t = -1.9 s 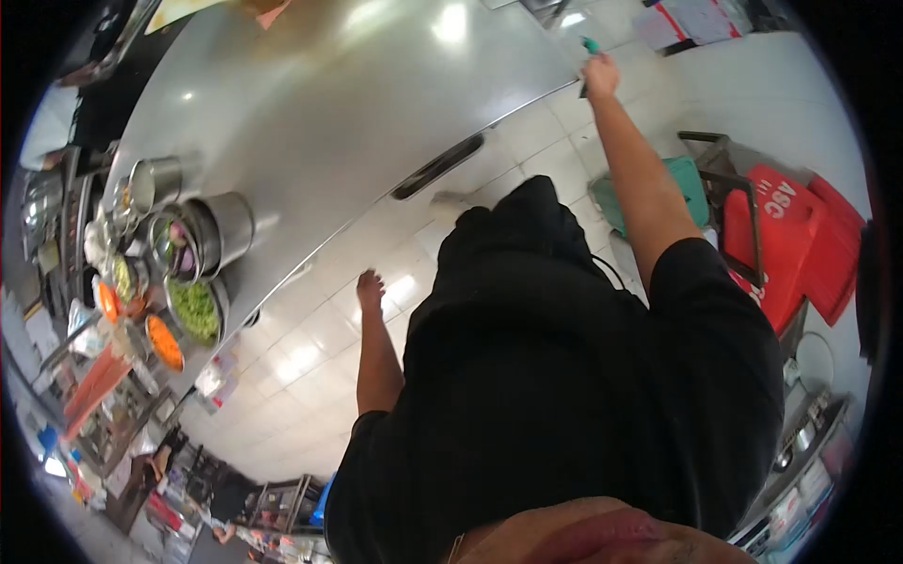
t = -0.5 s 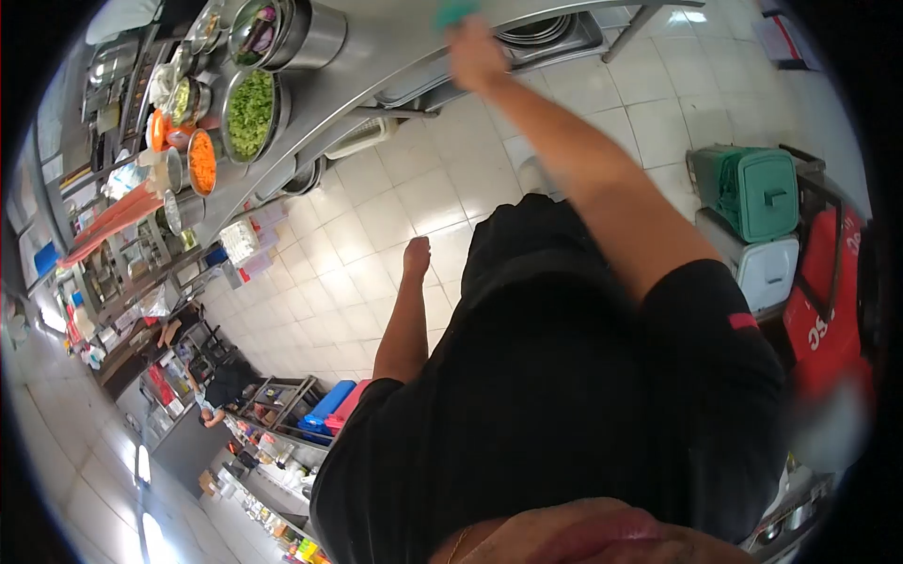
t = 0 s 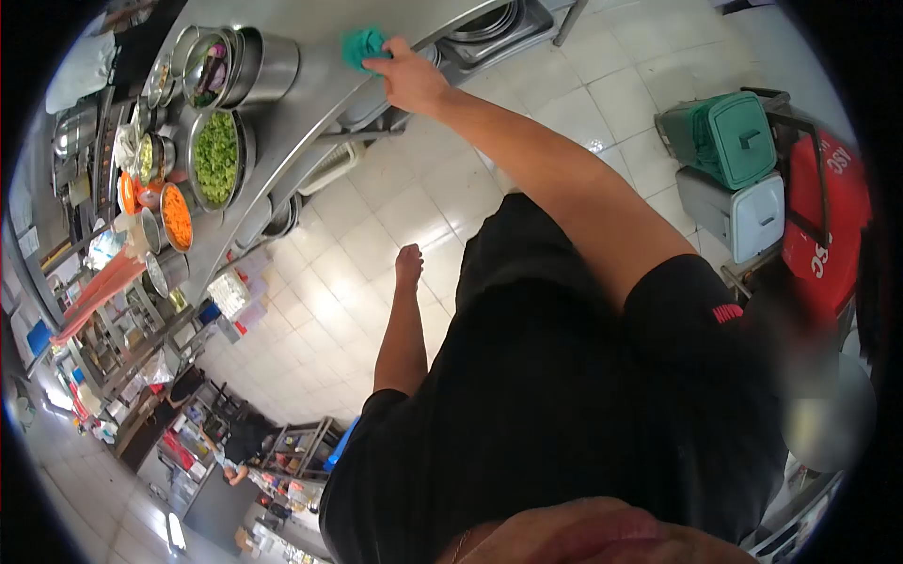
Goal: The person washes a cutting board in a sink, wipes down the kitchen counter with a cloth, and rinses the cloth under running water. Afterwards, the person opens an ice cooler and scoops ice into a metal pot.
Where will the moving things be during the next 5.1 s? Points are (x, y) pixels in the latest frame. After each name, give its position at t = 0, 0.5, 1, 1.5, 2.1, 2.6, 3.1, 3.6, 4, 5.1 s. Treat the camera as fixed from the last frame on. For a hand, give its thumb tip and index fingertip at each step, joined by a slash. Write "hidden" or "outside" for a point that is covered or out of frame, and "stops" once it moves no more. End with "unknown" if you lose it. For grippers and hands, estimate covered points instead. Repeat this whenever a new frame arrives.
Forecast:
teal cloth: (364, 48) (672, 110) (634, 398) (695, 385) (705, 435) (770, 450) (805, 418) (813, 387) (806, 375) (800, 366)
left hand: (416, 244)/(420, 247) (430, 261)/(432, 262) (496, 244)/(492, 245) (624, 200)/(618, 201) (711, 222)/(705, 220) (758, 274)/(751, 269) (769, 241)/(763, 240) (787, 231)/(782, 230) (811, 251)/(805, 247) (829, 285)/(827, 277)
right hand: (390, 81)/(370, 67) (672, 89)/(671, 87) (647, 396)/(643, 388) (704, 390)/(703, 383) (707, 445)/(707, 442) (771, 462)/(769, 460) (811, 426)/(809, 427) (816, 397)/(814, 399) (812, 388)/(807, 386) (807, 381)/(801, 382)

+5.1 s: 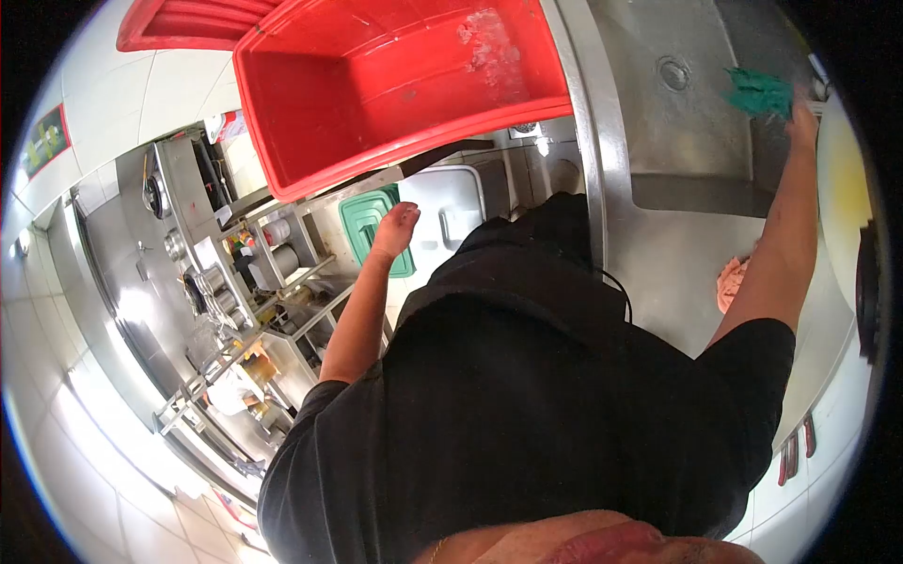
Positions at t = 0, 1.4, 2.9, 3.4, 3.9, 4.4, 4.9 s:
teal cloth: (761, 93) (766, 78) (779, 91) (764, 78) (763, 78) (717, 229) (566, 264)
left hand: (417, 212)/(415, 208) (662, 36)/(659, 19) (789, 100)/(779, 74) (768, 112)/(770, 108) (746, 86)/(748, 57) (695, 213)/(722, 192) (551, 241)/(564, 232)
right hand: (794, 84)/(799, 96) (800, 94)/(797, 92) (805, 89)/(792, 80) (781, 63)/(777, 62) (782, 89)/(781, 82) (728, 255)/(736, 256) (572, 280)/(576, 288)

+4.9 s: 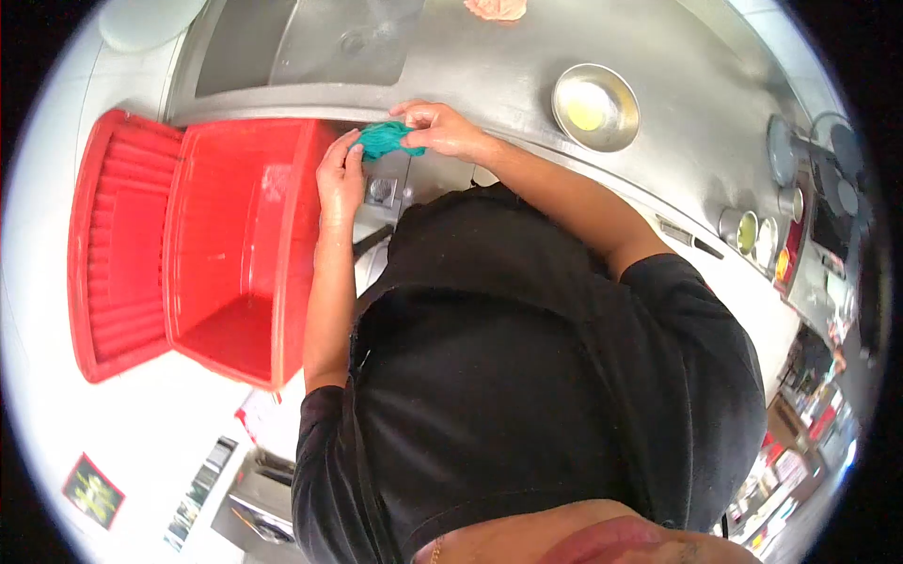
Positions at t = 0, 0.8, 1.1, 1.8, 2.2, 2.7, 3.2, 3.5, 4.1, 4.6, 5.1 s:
teal cloth: (387, 140) (479, 207) (488, 200) (507, 193) (513, 191) (493, 196) (547, 190) (560, 201) (617, 245) (638, 240) (643, 238)
left hand: (357, 146)/(356, 135) (454, 187)/(462, 192) (471, 195)/(473, 198) (476, 184)/(474, 192) (484, 179)/(487, 187) (504, 194)/(509, 199) (535, 195)/(535, 204) (553, 206)/(553, 195) (594, 232)/(597, 225) (607, 239)/(610, 229) (601, 228)/(598, 218)
right hand: (406, 138)/(417, 135) (490, 187)/(476, 174) (495, 183)/(486, 176) (532, 199)/(535, 190) (545, 198)/(544, 185) (516, 205)/(515, 209) (577, 192)/(569, 195) (567, 211)/(563, 208) (642, 254)/(646, 248) (664, 249)/(668, 250) (689, 266)/(689, 255)

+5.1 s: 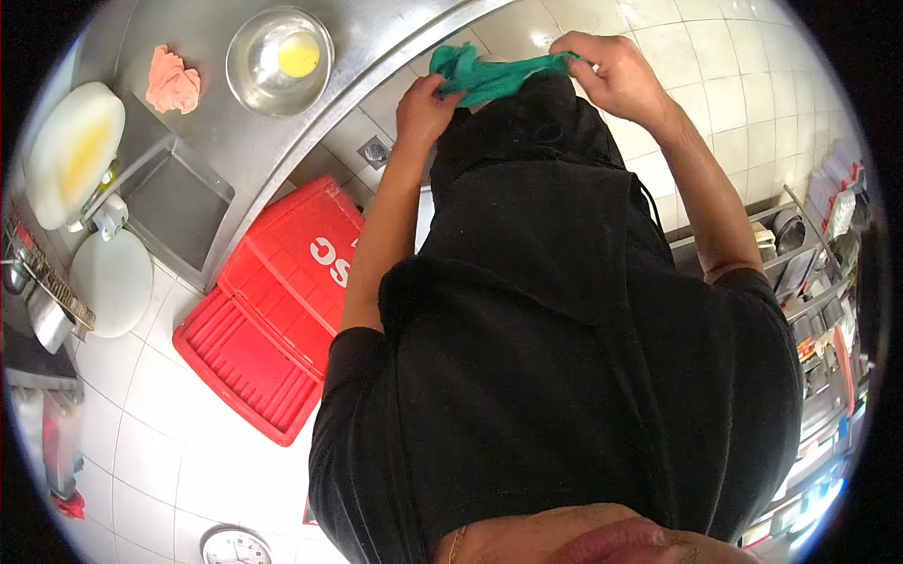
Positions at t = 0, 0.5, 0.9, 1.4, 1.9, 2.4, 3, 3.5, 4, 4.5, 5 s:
teal cloth: (491, 75) (464, 72) (439, 65) (440, 100) (454, 84) (446, 67) (435, 46) (331, 173) (252, 327) hidden hidden
small metal pot: hidden hidden hidden hidden hidden hidden hidden hidden (82, 397) (52, 322) (63, 334)
left hand: (461, 96)/(449, 88) (420, 97)/(411, 95) (400, 103)/(396, 106) (418, 129)/(412, 115) (408, 127)/(406, 106) (335, 93)/(324, 86) (330, 72)/(325, 64) (343, 124)/(324, 113) (279, 317)/(267, 322) (314, 348)/(314, 348) (341, 368)/(341, 369)
right hand: (577, 62)/(557, 47) (543, 41)/(533, 41) (520, 44)/(513, 47) (503, 81)/(494, 83) (533, 68)/(523, 55) outside outside (393, 100)/(387, 95) (122, 312)/(124, 303) (44, 321)/(46, 313) (64, 334)/(67, 317)

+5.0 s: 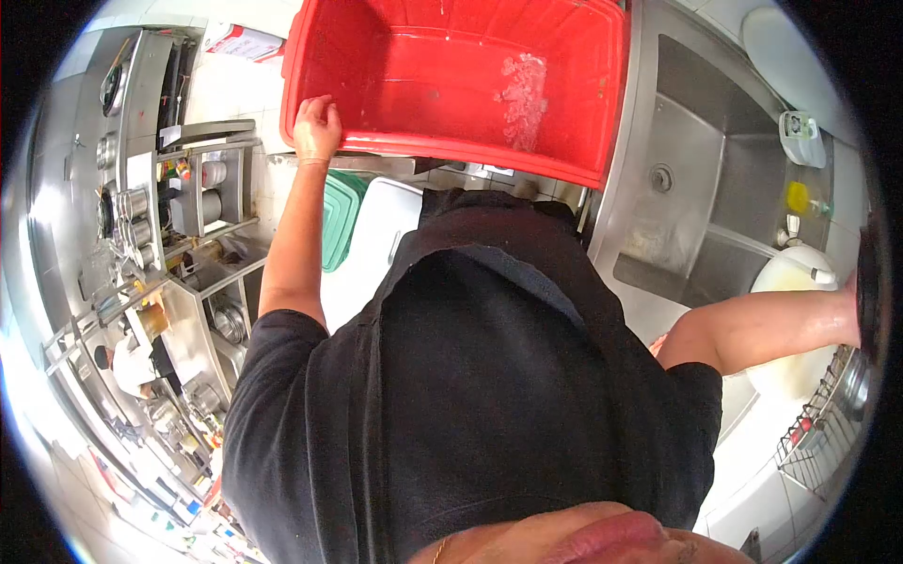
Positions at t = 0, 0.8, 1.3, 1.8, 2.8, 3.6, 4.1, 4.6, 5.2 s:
green trash bin lid: (339, 219) (339, 219) (339, 219) (339, 219) (339, 219) (339, 219) (339, 219) (312, 217) (318, 245)
left hand: (335, 104)/(333, 97) (341, 105)/(338, 101) (346, 102)/(342, 100) (348, 97)/(344, 97) (335, 101)/(331, 97) (328, 251)/(322, 255) (309, 219)/(296, 213) (310, 222)/(302, 215) (331, 253)/(330, 250)

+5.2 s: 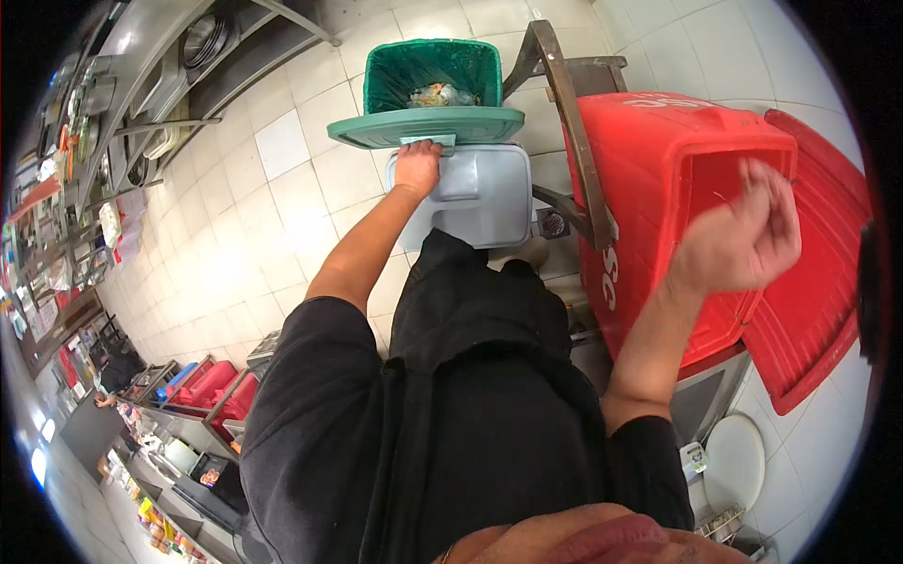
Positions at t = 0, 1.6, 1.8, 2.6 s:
small metal pot: hidden (600, 404) (600, 402) (636, 439)
green trash bin lid: (425, 127) (530, 163) stops
left hand: (432, 160)/(434, 155) (724, 162)/(721, 132) stops
right hand: (746, 174)/(762, 171) (609, 457)/(607, 461) (594, 418)/(590, 418) (627, 446)/(617, 449)

